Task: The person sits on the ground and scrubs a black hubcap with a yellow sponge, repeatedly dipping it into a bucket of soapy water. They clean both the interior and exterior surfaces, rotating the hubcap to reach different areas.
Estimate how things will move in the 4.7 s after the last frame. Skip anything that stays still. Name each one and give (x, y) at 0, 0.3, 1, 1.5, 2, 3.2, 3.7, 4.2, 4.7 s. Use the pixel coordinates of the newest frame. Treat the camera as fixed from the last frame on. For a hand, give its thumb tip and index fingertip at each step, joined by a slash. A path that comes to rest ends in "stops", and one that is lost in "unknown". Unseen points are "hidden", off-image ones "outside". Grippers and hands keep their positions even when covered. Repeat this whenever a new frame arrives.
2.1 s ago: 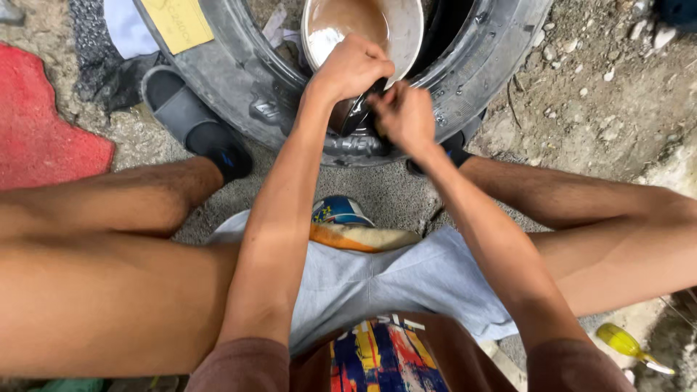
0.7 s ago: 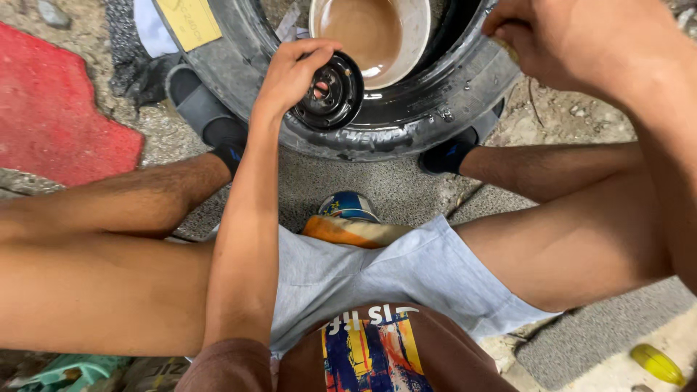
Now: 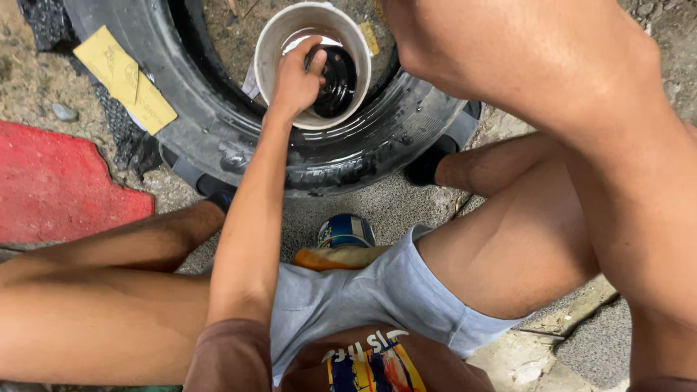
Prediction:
black round metal hubcap: (331, 81) (326, 74) (316, 67) (324, 63) (305, 75) (329, 155) (328, 146) stops
small yellow and dark scrubbing pad: hidden hidden outside outside outside (347, 131) (357, 135) (359, 164) (369, 117)
left hand: (324, 53)/(320, 37) (320, 45)/(324, 25) (334, 115)/(342, 52) (344, 94)/(325, 26) (306, 86)/(291, 23) (292, 147)/(315, 179) (315, 145)/(316, 174) (304, 148)/(320, 171) (301, 146)/(318, 171)

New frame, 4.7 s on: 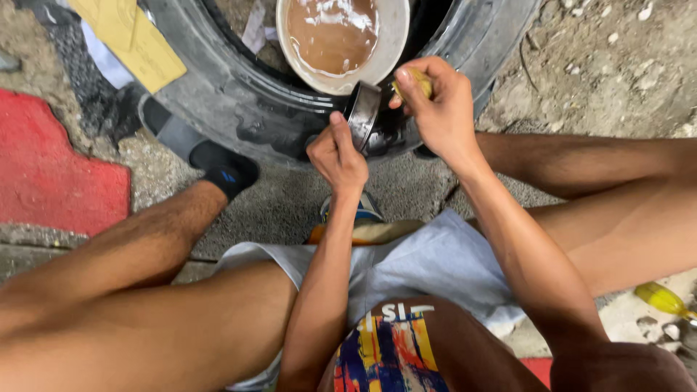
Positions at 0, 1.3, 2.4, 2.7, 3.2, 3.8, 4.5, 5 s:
small yellow and dark scrubbing pad: (413, 84) (400, 103) (400, 115) (400, 106) (387, 99) (392, 111) (393, 124) (389, 108)
left hand: (334, 113)/(346, 141) (337, 110)/(348, 142) (347, 112)/(360, 137) (349, 110)/(360, 138) (370, 115)/(360, 143) (356, 111)/(360, 141) (346, 115)/(354, 143) (347, 114)/(356, 141)
right hand: (398, 77)/(396, 82) (400, 114)/(399, 95) (393, 104)/(394, 76) (382, 103)/(381, 99) (368, 106)/(375, 82) (376, 113)/(383, 97) (370, 117)/(376, 115) (367, 112)/(374, 113)

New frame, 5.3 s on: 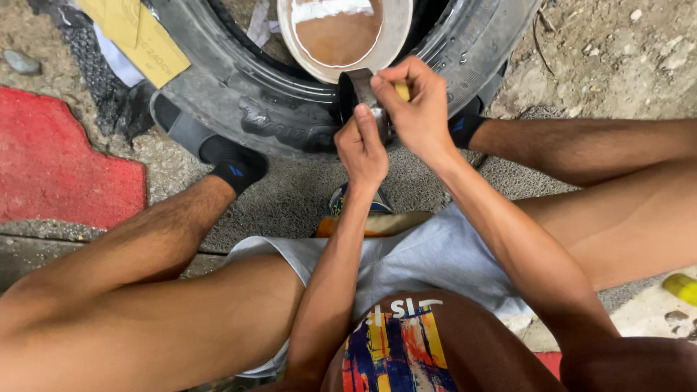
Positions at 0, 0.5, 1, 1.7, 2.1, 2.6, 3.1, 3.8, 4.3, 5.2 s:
small yellow and dark scrubbing pad: (400, 91) (397, 124) (396, 105) (395, 107) (391, 101) (389, 86) (396, 84) (396, 129) (386, 131) (386, 128)
left hand: (361, 108)/(371, 132) (359, 106)/(374, 126) (355, 110)/(367, 133) (355, 112)/(360, 138) (356, 112)/(361, 139) (358, 114)/(366, 140) (367, 119)/(370, 144) (333, 111)/(353, 137) (326, 114)/(345, 144) (335, 110)/(363, 128)
right hand: (375, 87)/(382, 91) (375, 103)/(377, 99) (375, 104)/(378, 106) (371, 106)/(377, 108) (369, 94)/(373, 92) (366, 82)/(368, 77) (368, 69)/(372, 67) (358, 126)/(363, 116) (355, 117)/(363, 117) (360, 117)/(375, 119)

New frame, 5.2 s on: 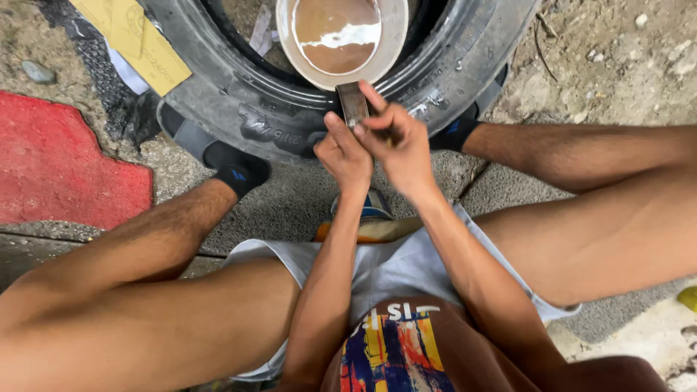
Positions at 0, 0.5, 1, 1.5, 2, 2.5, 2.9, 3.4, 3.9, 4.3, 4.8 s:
black round metal hubcap: (354, 109) (352, 107) (351, 109) (364, 123) (355, 101) (363, 131) (357, 111) (361, 108) (355, 106) stops
small yellow and dark scrubbing pad: (382, 135) (382, 132) (379, 126) (379, 91) (378, 110) (374, 98) (378, 92) (393, 93) (386, 124) (388, 132) (387, 102)
left hand: (334, 117)/(362, 134) (333, 115)/(361, 138) (335, 115)/(359, 137) (378, 144)/(360, 127) (379, 126)/(359, 97) (347, 127)/(342, 96) (346, 108)/(334, 76) (363, 110)/(366, 116) (349, 107)/(360, 100) (350, 105)/(358, 108) (349, 105)/(361, 113)
right hand: (358, 124)/(371, 126) (357, 124)/(371, 129) (348, 116)/(365, 120) (351, 75)/(361, 77) (340, 102)/(347, 99) (350, 80)/(355, 81) (359, 73)/(353, 72) (373, 81)/(380, 90) (363, 98)/(374, 105) (365, 112)/(377, 121) (369, 97)/(378, 104)

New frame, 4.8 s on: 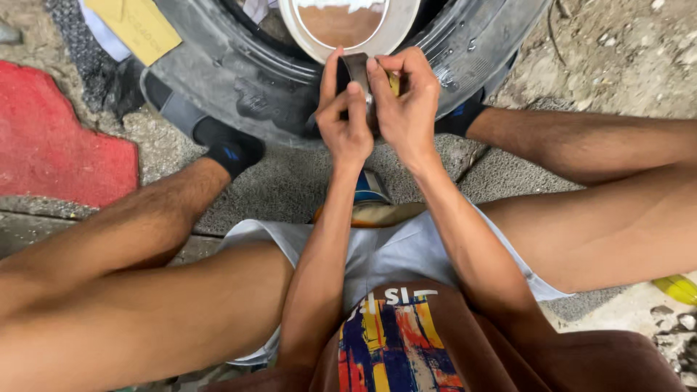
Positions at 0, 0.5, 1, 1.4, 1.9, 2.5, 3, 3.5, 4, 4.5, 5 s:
small yellow and dark scrubbing pad: (393, 83) (393, 126) (388, 86) (390, 98) (403, 89) (391, 116) (392, 88) (396, 118) (388, 98) (396, 99) (392, 105)
left hand: (352, 83)/(364, 93) (347, 82)/(360, 90) (347, 87)/(361, 99) (347, 84)/(362, 97) (350, 89)/(353, 71) (341, 76)/(348, 61) (352, 81)/(357, 75) (347, 83)/(355, 83) (351, 87)/(359, 82) (355, 88)/(359, 89) (350, 87)/(356, 98)
right hand: (374, 76)/(383, 84) (363, 103)/(381, 115) (367, 83)/(375, 92) (364, 82)/(373, 86) (387, 71)/(388, 76) (371, 105)/(376, 106) (368, 77)/(380, 86) (370, 94)/(383, 104) (366, 79)/(376, 93) (374, 83)/(383, 95) (369, 93)/(380, 101)

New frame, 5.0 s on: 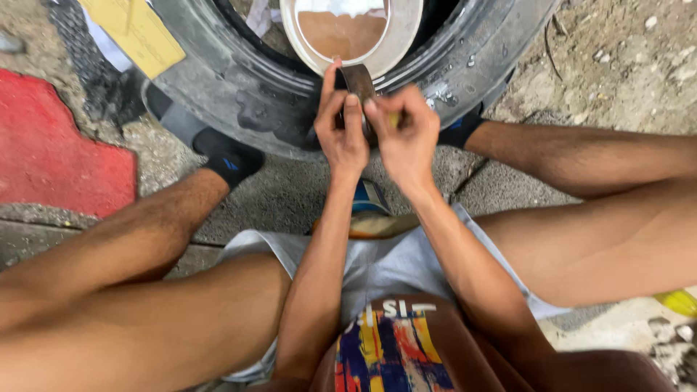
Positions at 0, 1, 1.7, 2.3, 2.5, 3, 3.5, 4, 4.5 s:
small yellow and dark scrubbing pad: (393, 119) (401, 116) (409, 86) (399, 96) (399, 127) (401, 93) (414, 96) (391, 121) (394, 115)
left hand: (351, 101)/(357, 112) (355, 99)/(359, 112) (359, 101)/(364, 109) (355, 97)/(357, 109) (353, 93)/(365, 99) (352, 96)/(364, 101) (353, 89)/(364, 104) (356, 94)/(365, 101) (360, 102)/(366, 107)
right hand: (370, 108)/(381, 115) (380, 101)/(395, 111) (387, 72)/(392, 74) (375, 93)/(382, 93) (373, 109)/(381, 109) (403, 93)/(397, 75) (397, 102)/(397, 96) (376, 121)/(383, 113) (378, 106)/(385, 96)

